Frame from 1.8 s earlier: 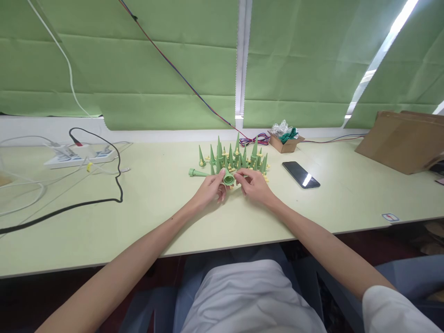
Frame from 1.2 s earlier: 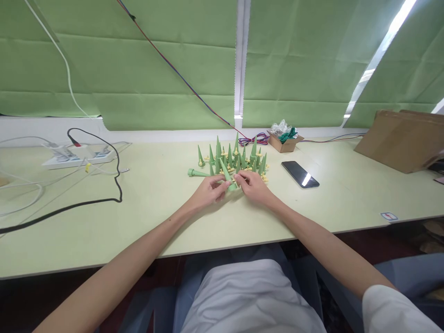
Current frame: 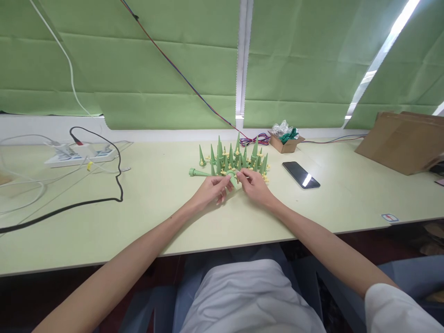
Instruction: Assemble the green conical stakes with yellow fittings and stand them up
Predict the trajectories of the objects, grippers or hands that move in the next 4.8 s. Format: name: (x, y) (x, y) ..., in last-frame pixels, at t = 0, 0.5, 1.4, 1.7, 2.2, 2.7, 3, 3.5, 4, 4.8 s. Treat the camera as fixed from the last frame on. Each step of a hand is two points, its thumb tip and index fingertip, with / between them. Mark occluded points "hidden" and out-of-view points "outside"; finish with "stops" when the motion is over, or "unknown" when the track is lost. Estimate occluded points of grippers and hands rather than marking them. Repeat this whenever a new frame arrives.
green conical stake: (233, 179) (235, 185) (234, 185) (234, 185) (233, 186) (232, 185) (231, 183) (232, 180) (228, 181) (224, 179)
left hand: (234, 175)/(233, 190) (236, 185)/(228, 191) (238, 183)/(231, 191) (237, 181)/(229, 191) (236, 180)/(229, 189) (237, 180)/(230, 189) (233, 173)/(230, 186) (237, 184)/(235, 178) (230, 180)/(225, 184) (228, 180)/(224, 176)
right hand: (237, 172)/(241, 183) (236, 173)/(244, 185) (237, 172)/(243, 185) (237, 173)/(244, 186) (237, 174)/(244, 186) (237, 174)/(244, 185) (238, 172)/(245, 184) (240, 169)/(249, 184) (239, 170)/(240, 185) (231, 188)/(233, 186)

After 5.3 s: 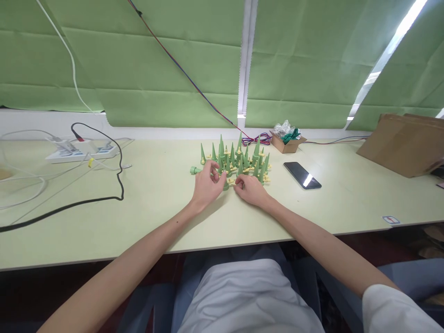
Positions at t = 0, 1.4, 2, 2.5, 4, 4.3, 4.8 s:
small yellow fitting: (234, 184) (233, 173) (235, 172) (239, 171) (233, 178) stops
left hand: (226, 173)/(220, 171) (232, 174)/(230, 183) (229, 171)/(226, 181) (231, 178)/(224, 182) stops
right hand: (236, 187)/(236, 187) (236, 174)/(234, 176) (237, 173)/(236, 175) (241, 172)/(239, 176) (236, 177)/(235, 183) (235, 175)/(240, 186) (235, 173)/(238, 183)

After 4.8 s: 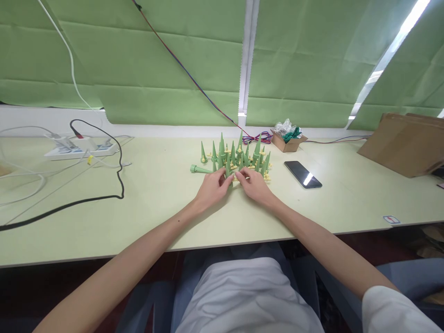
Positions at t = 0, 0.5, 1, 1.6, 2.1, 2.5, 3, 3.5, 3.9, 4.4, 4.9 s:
left hand: (233, 176)/(223, 184) (233, 175)/(223, 183) (233, 176)/(223, 184) (232, 174)/(223, 183) (234, 177)/(224, 185) (232, 175)/(222, 184) (235, 179)/(223, 186) (232, 176)/(221, 184) (232, 175)/(227, 182) (235, 179)/(221, 185) (236, 183)/(235, 186)

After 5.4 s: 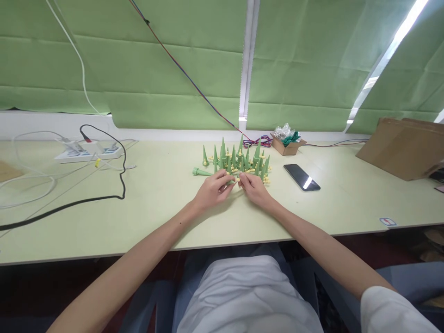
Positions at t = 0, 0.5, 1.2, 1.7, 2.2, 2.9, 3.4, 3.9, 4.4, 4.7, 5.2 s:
green conical stake: (230, 181) (203, 156) (208, 162) stops
green conical stake: (202, 172) (202, 172) (202, 172) (205, 172) (206, 165) (231, 179) (228, 178) (228, 180) (226, 182) (227, 186) (228, 187)
small yellow fitting: (237, 181) (210, 158) hidden hidden hidden hidden hidden hidden hidden hidden hidden
left hand: (233, 183)/(235, 184) (208, 157)/(205, 161) (207, 167)/(207, 158) (194, 179)/(201, 177) (209, 171)/(203, 172) (236, 186)/(232, 187) (233, 178)/(228, 182) (235, 178)/(228, 183) (233, 174)/(229, 176) (236, 179)/(234, 185) (235, 180)/(236, 185)
right hand: (240, 173)/(241, 187) (235, 178)/(238, 193) (233, 182)/(237, 194) (238, 183)/(238, 185) unknown

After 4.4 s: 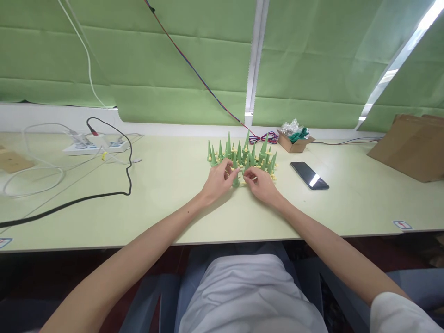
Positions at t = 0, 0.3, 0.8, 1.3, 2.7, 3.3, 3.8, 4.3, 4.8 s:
green conical stake: (234, 177) (236, 180) (237, 181) (237, 181) (237, 179) (238, 179) (241, 172) (243, 172) (243, 178)
left hand: (239, 170)/(234, 171) (241, 175)/(239, 181) (240, 176)/(241, 181) (239, 174)/(240, 177) (239, 174)/(234, 180) (242, 176)/(236, 182) (240, 173)/(240, 172) (243, 169)/(242, 184) (246, 180)/(239, 184)
right hand: (246, 178)/(244, 179) (246, 175)/(244, 176) (246, 169)/(246, 171) (245, 171)/(246, 179) (245, 176)/(247, 182) (244, 176)/(247, 183) (248, 169)/(250, 178) stops

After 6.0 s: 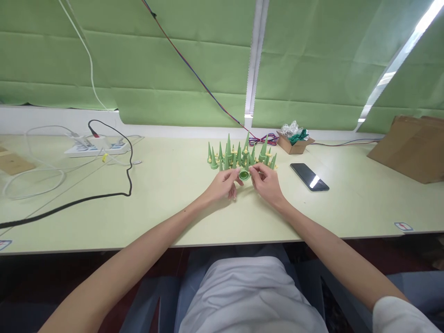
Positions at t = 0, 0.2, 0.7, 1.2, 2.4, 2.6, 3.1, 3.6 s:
left hand: (242, 168)/(242, 182) (244, 172)/(243, 182) (244, 178)/(243, 173) (244, 173)/(239, 173) (246, 183)/(241, 176) (244, 181)/(242, 174) (245, 174)/(241, 183) (245, 170)/(244, 182)

